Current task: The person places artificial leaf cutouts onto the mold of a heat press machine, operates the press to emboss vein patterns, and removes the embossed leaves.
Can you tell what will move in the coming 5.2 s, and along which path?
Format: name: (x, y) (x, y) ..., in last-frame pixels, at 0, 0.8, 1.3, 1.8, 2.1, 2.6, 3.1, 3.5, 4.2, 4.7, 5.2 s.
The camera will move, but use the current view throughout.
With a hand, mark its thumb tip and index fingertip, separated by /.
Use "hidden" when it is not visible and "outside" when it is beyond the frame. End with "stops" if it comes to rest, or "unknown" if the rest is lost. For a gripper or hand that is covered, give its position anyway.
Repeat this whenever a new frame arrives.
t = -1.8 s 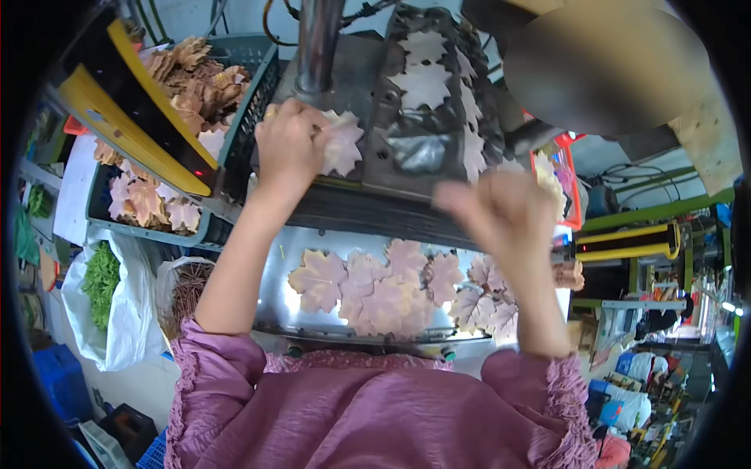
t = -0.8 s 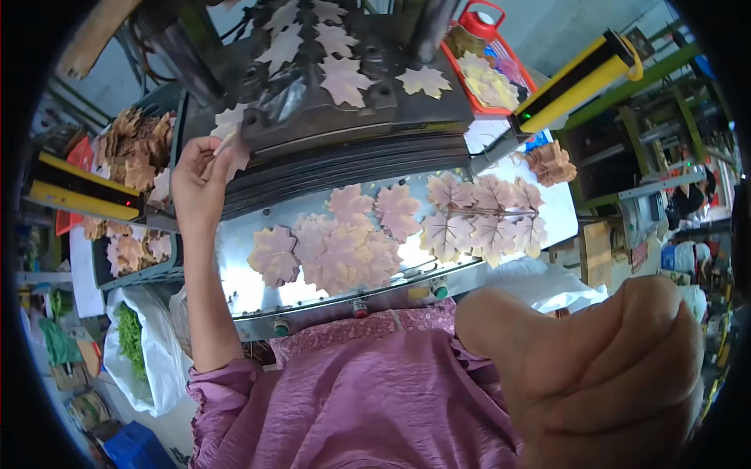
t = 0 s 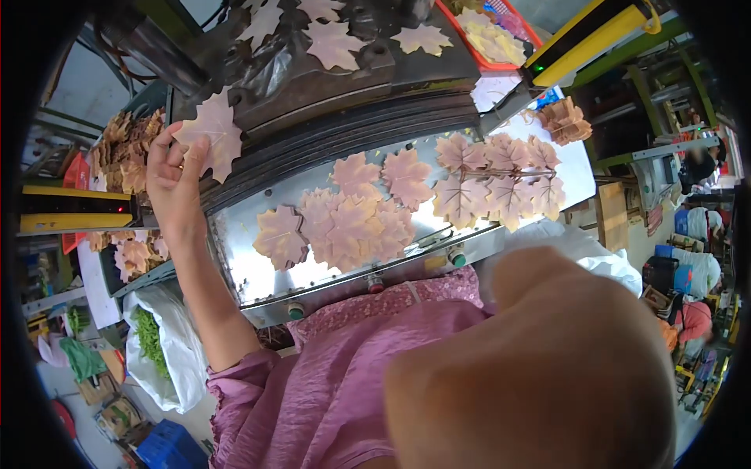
stack of pale leaf cutouts: (212, 135) (236, 152) (257, 178) (220, 123) (214, 116) (214, 116) (214, 116) (214, 116) (214, 116) hidden hidden
pale maple leaf cutout: hidden hidden (294, 102) (263, 69) (269, 65) (269, 65) (269, 65) (269, 65) (269, 65) hidden hidden
veined maple leaf sprig: hidden hidden hidden hidden hidden hidden outside (304, 17) (352, 247) stops
left hand: (199, 140)/(184, 123) (209, 132)/(213, 118) (230, 146)/(228, 143) (200, 120)/(199, 120) (204, 100)/(197, 93) (243, 60)/(256, 49) outside outside (283, 315)/(263, 303) (297, 317)/(290, 322) (296, 314)/(288, 319)
right hand: (230, 210)/(275, 217) (316, 200)/(329, 205) (290, 77)/(307, 79) (276, 48)/(259, 21) (311, 48)/(304, 16) (360, 8)/(351, 11) outside outside (445, 237)/(454, 230) (457, 262)/(465, 272) (458, 261)/(464, 269)

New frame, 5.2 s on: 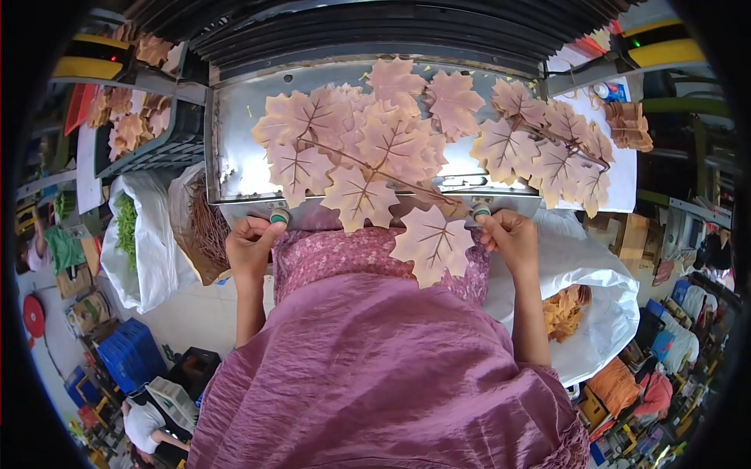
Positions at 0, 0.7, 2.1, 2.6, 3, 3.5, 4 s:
veined maple leaf sprig: (366, 176) (451, 169) (521, 125) stops
pink maple leaf cutout: hidden hidden (379, 129) (377, 113) (390, 130) (419, 126) outside
pink maple leaf cutout: hidden hidden hidden hidden hidden (366, 128) (395, 12)
left hand: (280, 224)/(269, 228) (412, 191)/(415, 175) (351, 136)/(343, 130) (347, 135)/(347, 130) (354, 136)/(352, 132) (348, 133)/(340, 131) (353, 10)/(346, 12)
right hand: (481, 219)/(484, 230) (520, 214)/(521, 195) (406, 134)/(408, 118) (394, 106)/(396, 103) (392, 129)/(390, 127) (434, 128)/(432, 127) outside

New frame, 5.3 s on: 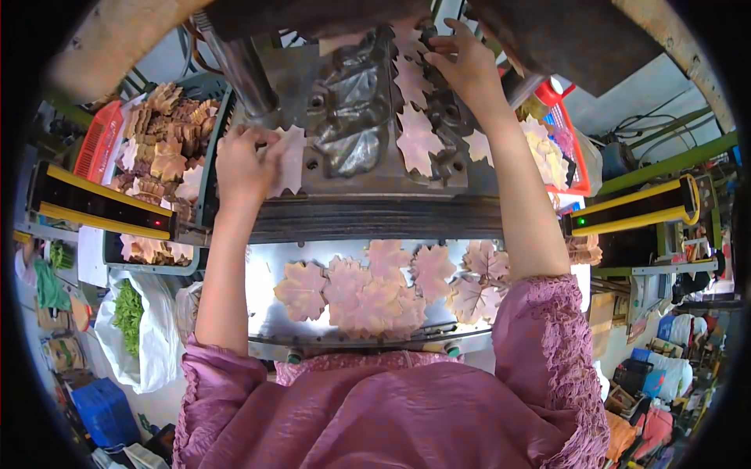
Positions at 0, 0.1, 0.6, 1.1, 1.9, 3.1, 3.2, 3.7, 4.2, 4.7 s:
stack of pale leaf cutouts: (287, 158) (285, 161) (281, 160) (283, 152) (310, 134) (283, 168) (283, 168) (283, 168) (283, 168) hidden
veined maple leaf sprig: hidden hidden hidden hidden hidden hidden hidden (431, 64) (369, 307) (368, 319)
pale maple leaf cutout: hidden hidden (355, 112) (352, 35) (333, 34) (333, 34) (333, 34) hidden hidden hidden
left hand: (275, 151)/(267, 140) (275, 150)/(269, 142) (283, 115)/(270, 104) (264, 146)/(259, 144) (306, 87)/(306, 100) (275, 93)/(283, 89) (277, 73)/(300, 74) (348, 23)/(390, 2) (312, 350)/(291, 322) (287, 355)/(278, 358)
right hand: (426, 56)/(438, 22) (435, 66)/(448, 36) (380, 100)/(395, 100) (363, 18)/outside (356, 47)/(365, 51) (370, 87)/(386, 71) (381, 68)/(397, 58) (449, 21)/(440, 6) (442, 304)/(447, 292) (455, 349)/(460, 355)

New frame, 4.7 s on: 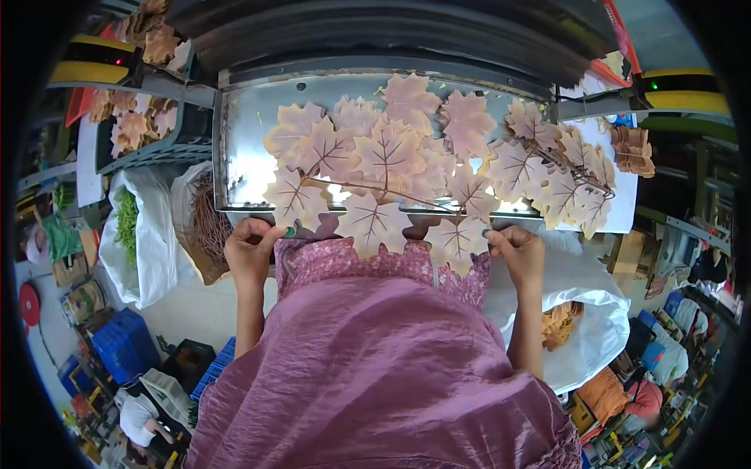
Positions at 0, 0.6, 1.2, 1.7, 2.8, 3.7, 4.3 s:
veined maple leaf sprig: (381, 188) (381, 188) (535, 185) (558, 174) (574, 179) stops
pink maple leaf cutout: hidden hidden hidden hidden (420, 163) (427, 157) (444, 98)
left hand: (280, 231)/(269, 234) (276, 246)/(266, 247) (505, 182)/(506, 158) (409, 153)/(405, 140) (361, 138)/(360, 136) (389, 156)/(388, 153) (396, 103)/(401, 95)
right hand: (487, 236)/(491, 246) (496, 242)/(500, 251) (617, 221)/(624, 214) (602, 225)/(617, 208) (441, 165)/(440, 158) (437, 147)/(429, 138) (474, 89)/(472, 66)

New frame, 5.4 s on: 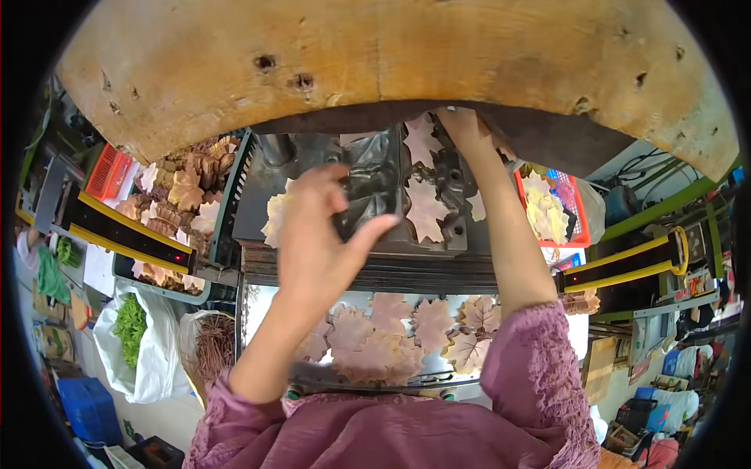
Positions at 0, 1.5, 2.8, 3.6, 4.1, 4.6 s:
stack of pale leaf cutouts: (277, 217) (337, 211) (322, 204) (297, 213) hidden hidden
veined maple leaf sprig: hidden hidden hidden hidden (433, 114) (427, 204)
pale maple leaf cutout: hidden (357, 146) (365, 106) (356, 105) hidden hidden
pale maple leaf cutout: hidden hidden (322, 155) (354, 203) (364, 212) (364, 212)
left hand: (387, 216)/(355, 182) (341, 164)/(336, 168) (336, 164)/(328, 165) (296, 190)/(281, 171) (350, 129)/(351, 117) (312, 69)/(361, 54)
right hand: (427, 96)/(444, 74) (381, 148)/(387, 134) (371, 103)/(382, 107) (375, 172)/(379, 165) (395, 121)/(402, 105) (447, 173)/(425, 174)

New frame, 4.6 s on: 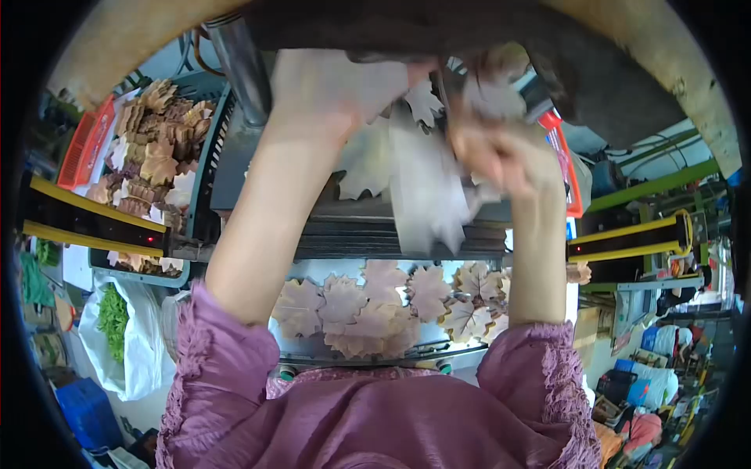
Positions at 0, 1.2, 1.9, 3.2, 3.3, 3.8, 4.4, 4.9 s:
veined maple leaf sprig: (428, 164) (359, 335) (496, 332) (501, 344) stops
pink maple leaf cutout: hidden hidden hidden (371, 328) (378, 327) (390, 310) (387, 298) (389, 296)
left hand: (310, 11)/(365, 0) (284, 371)/(275, 372) (470, 351)/(477, 339) (361, 324)/(356, 319) (357, 327)/(352, 320) (374, 310)/(371, 306) (371, 304)/(365, 301) (368, 312)/(359, 314)
right hand: (465, 130)/(438, 130) (446, 369)/(449, 374) (551, 341)/(559, 332) (381, 322)/(386, 317) (398, 322)/(397, 316) (408, 317)/(404, 308) (402, 287)/(395, 275) (404, 291)/(397, 272)

